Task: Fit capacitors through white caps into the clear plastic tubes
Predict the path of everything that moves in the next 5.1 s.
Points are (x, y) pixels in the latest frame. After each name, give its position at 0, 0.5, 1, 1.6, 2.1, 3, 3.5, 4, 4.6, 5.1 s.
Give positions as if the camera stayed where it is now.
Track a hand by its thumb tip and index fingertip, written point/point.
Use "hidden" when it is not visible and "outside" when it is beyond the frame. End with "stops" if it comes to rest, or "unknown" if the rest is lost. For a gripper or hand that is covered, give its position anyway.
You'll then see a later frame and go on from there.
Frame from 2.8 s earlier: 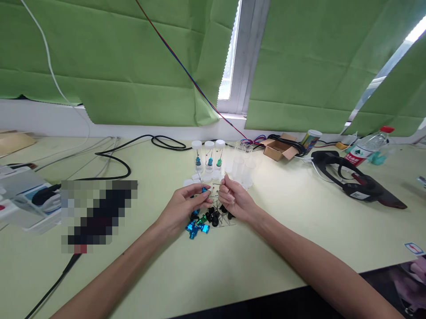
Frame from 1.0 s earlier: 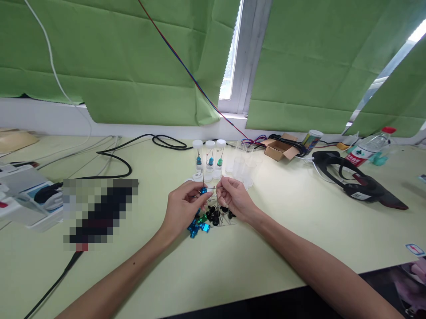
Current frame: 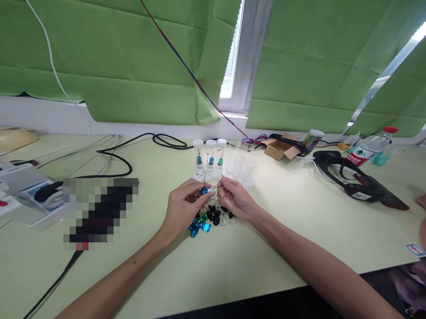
right hand: (223, 176)/(219, 187) (223, 175)/(219, 186) (218, 181)/(219, 183) (218, 182)/(218, 187) (217, 182)/(218, 189) (221, 178)/(217, 181) (221, 181)/(217, 182) (223, 178)/(219, 185) (223, 177)/(220, 185) (221, 180)/(218, 177)

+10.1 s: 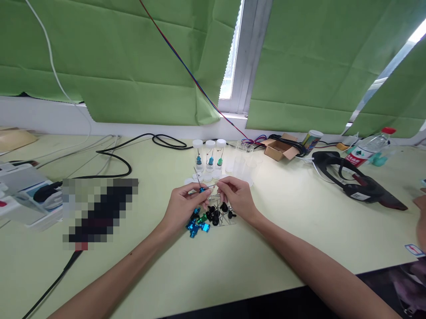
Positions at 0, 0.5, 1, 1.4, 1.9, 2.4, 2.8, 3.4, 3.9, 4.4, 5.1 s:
right hand: (218, 183)/(218, 189) (216, 183)/(220, 193) (219, 182)/(215, 182) (220, 183)/(213, 181) (221, 180)/(218, 187) (221, 177)/(216, 187) (222, 180)/(217, 174) (219, 181)/(218, 181) (220, 181)/(222, 187) (218, 182)/(222, 190) (218, 184)/(213, 179)

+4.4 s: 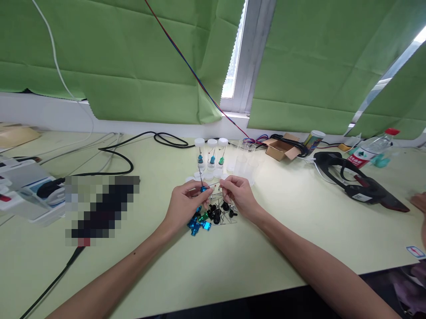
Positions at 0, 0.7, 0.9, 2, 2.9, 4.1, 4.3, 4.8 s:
right hand: (220, 180)/(224, 189) (220, 183)/(215, 177) (220, 183)/(215, 177) (223, 179)/(221, 187) (221, 182)/(218, 175) (220, 180)/(222, 186) (220, 180)/(223, 189) (221, 178)/(224, 190)

